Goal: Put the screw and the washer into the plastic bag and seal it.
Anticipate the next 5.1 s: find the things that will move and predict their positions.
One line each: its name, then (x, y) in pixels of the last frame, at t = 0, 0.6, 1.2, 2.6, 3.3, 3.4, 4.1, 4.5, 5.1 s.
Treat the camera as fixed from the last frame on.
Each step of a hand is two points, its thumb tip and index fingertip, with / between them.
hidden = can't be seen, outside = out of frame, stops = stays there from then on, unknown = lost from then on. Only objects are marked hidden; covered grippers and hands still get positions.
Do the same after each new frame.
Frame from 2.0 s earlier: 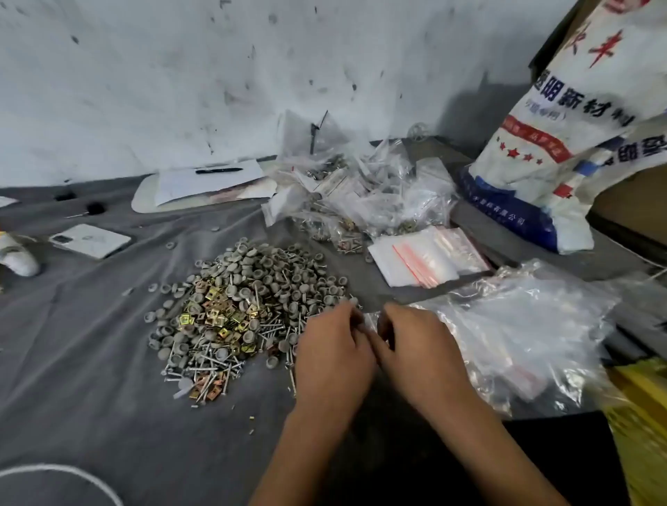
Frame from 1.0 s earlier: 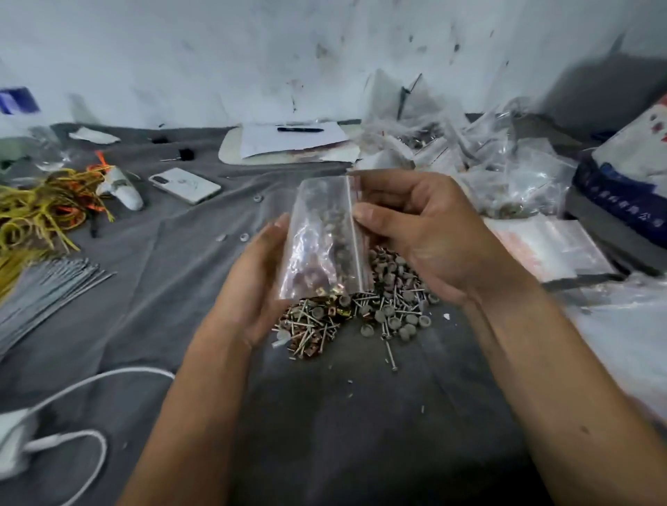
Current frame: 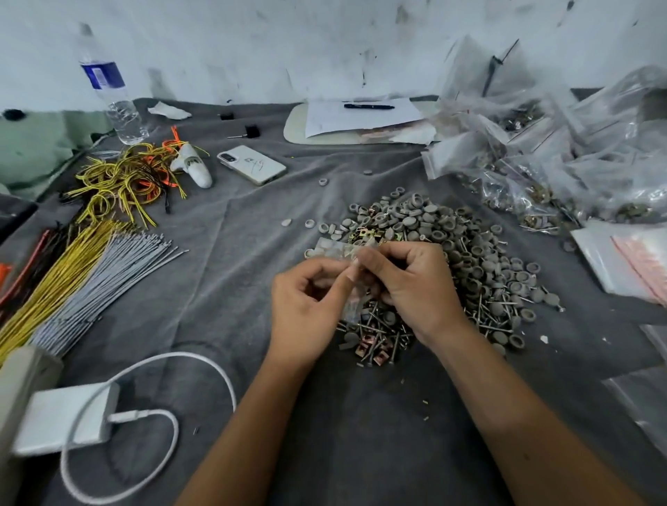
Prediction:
small clear zip bag: (342, 269) (332, 244) (264, 223) (234, 215) (310, 251) (312, 250) (322, 274) (325, 270) (320, 265)
left hand: (353, 269)/(356, 271) (306, 262)/(302, 280) (237, 248)/(234, 245) (211, 227)/(209, 228) (306, 263)/(308, 268) (310, 264)/(312, 268) (319, 253)/(318, 252) (309, 255)/(311, 254) (304, 256)/(308, 255)
right hand: (357, 249)/(355, 266) (368, 267)/(382, 274) (297, 239)/(296, 230) (288, 254)/(286, 238) (330, 302)/(336, 298) (333, 276)/(340, 275) (326, 275)/(340, 257) (346, 257)/(353, 250) (329, 299)/(342, 283)

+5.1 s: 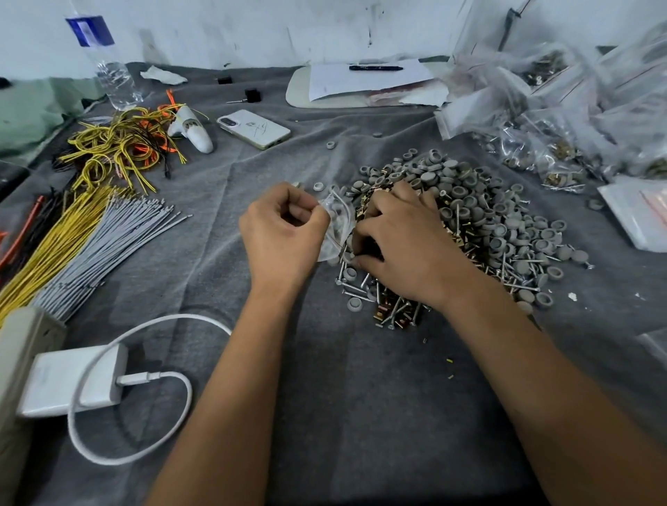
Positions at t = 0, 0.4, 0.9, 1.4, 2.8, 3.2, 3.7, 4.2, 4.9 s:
small clear zip bag: (333, 223) (331, 222) (342, 230) (336, 225) (308, 214) (307, 214) (324, 219) (342, 234) (333, 225)
left hand: (317, 214)/(321, 212) (312, 212)/(316, 211) (329, 213)/(333, 212) (319, 212)/(322, 211) (287, 203)/(289, 203) (290, 202)/(291, 202) (308, 210)/(311, 208) (334, 214)/(336, 214) (318, 213)/(320, 208)
right hand: (344, 260)/(356, 244) (340, 257)/(345, 242) (349, 230)/(357, 217) (359, 246)/(365, 231) (351, 252)/(350, 242) (345, 262)/(344, 240) (342, 249)/(353, 238) (345, 230)/(350, 217) (346, 249)/(349, 233)

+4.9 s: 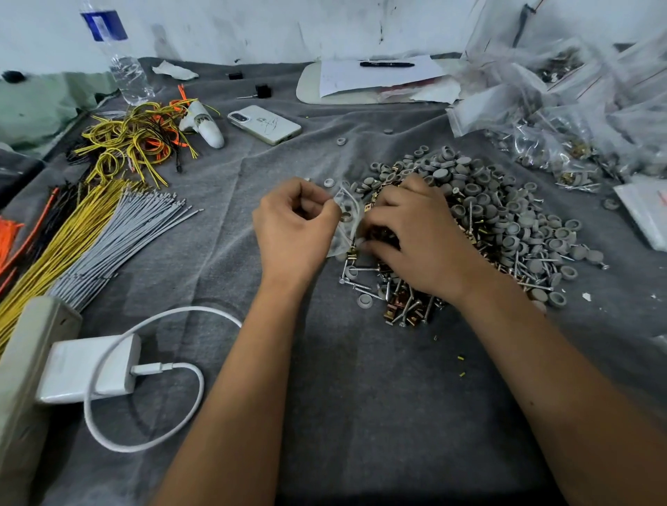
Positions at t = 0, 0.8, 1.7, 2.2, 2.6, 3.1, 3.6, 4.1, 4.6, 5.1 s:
small clear zip bag: (345, 220) (348, 235) (298, 191) (292, 224) (244, 186) (347, 237) (344, 241) (333, 224) (346, 218) (361, 231)
left hand: (331, 208)/(332, 203) (350, 212)/(344, 209) (261, 176)/(248, 177) (264, 206)/(244, 213) (218, 169)/(202, 174) (336, 222)/(337, 205) (338, 205)/(329, 195) (314, 206)/(311, 200) (332, 215)/(328, 204) (348, 212)/(349, 202)
right hand: (358, 245)/(360, 229) (362, 228)/(363, 213) (348, 277)/(348, 263) (359, 258)/(355, 243) (358, 236)/(354, 224) (362, 212)/(371, 204) (352, 239)/(345, 216) (333, 294)/(348, 284) (370, 204)/(369, 200) (364, 222)/(366, 211)

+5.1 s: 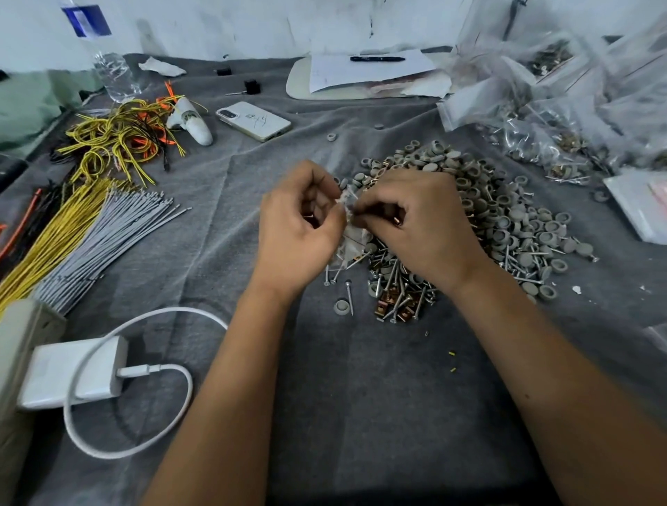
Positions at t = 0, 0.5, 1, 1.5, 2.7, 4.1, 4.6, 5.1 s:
small clear zip bag: (350, 227) (325, 215) (339, 220) (348, 227) (320, 214) (318, 212) (344, 223) (331, 213)
left hand: (337, 208)/(337, 198) (304, 194)/(304, 186) (320, 204)/(320, 195) (333, 209)/(333, 198) (299, 193)/(295, 182) (294, 193)/(288, 180) (333, 202)/(329, 191) (313, 194)/(307, 184)
right hand: (354, 218)/(355, 207) (347, 244)/(357, 232) (365, 203)/(369, 192) (362, 225)/(366, 208) (332, 269)/(345, 273) (331, 288)/(329, 275) (358, 207)/(356, 199) (367, 192)/(375, 181)

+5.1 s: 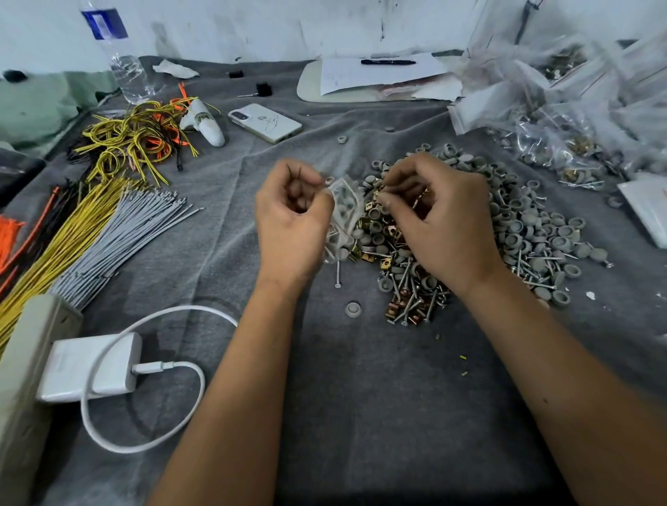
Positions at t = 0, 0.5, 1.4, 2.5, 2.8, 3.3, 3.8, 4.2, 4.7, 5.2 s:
small clear zip bag: (343, 215) (293, 200) (362, 222) (340, 212) (342, 213) (343, 213) (368, 220) (349, 217) (351, 216) (358, 217)
square brass washer: hidden hidden hidden (389, 324) (389, 324) (389, 324) (389, 324) (389, 324) (389, 324) (364, 251)
left hand: (325, 196)/(320, 186) (271, 182)/(261, 180) (349, 200)/(345, 194) (315, 203)/(314, 200) (318, 202)/(318, 198) (322, 202)/(322, 197) (353, 204)/(352, 196) (331, 198)/(327, 192) (332, 198)/(328, 193) (340, 203)/(341, 193)
right hand: (380, 194)/(388, 183) (325, 280)/(334, 267) (378, 203)/(368, 191) (375, 258)/(378, 259) (362, 260)/(363, 239) (371, 233)/(375, 224) (383, 207)/(387, 196) (387, 320)/(377, 296) (370, 300)/(373, 289) (369, 257)/(378, 244)

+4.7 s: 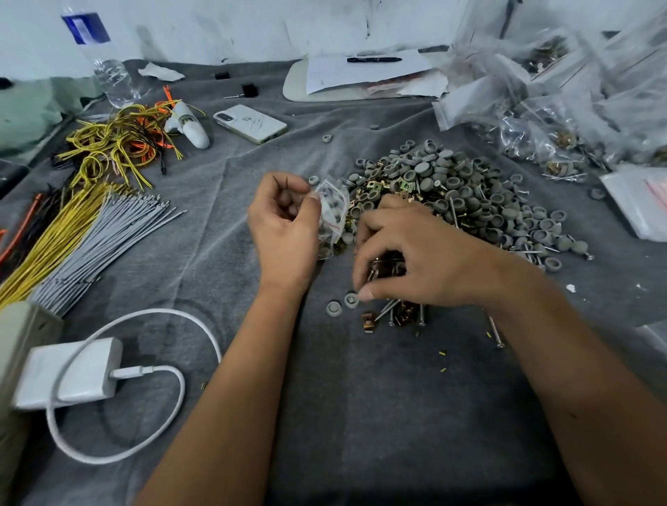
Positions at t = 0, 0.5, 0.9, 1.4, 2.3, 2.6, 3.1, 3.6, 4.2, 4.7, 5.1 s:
small clear zip bag: (330, 215) (337, 216) (353, 219) (346, 217) (347, 219) (342, 216) (343, 217) (338, 214) (325, 209) (323, 210) (317, 209)
square brass washer: (368, 322) (340, 250) hidden hidden hidden hidden hidden hidden hidden hidden hidden
left hand: (311, 198)/(306, 193) (319, 203)/(318, 193) (340, 205)/(337, 197) (327, 203)/(327, 195) (331, 203)/(329, 196) (324, 202)/(322, 194) (323, 202)/(323, 193) (317, 201)/(315, 191) (306, 196)/(302, 189) (302, 196)/(298, 189) (298, 196)/(293, 189)
right hand: (349, 299)/(351, 287) (346, 256)/(354, 242) (372, 205)/(370, 185) (381, 242)/(378, 220) (383, 213)/(373, 198) (371, 232)/(365, 216) (387, 198)/(387, 197) (376, 229)/(367, 217) (332, 259)/(334, 247) (325, 262)/(326, 238) (344, 251)/(333, 227)

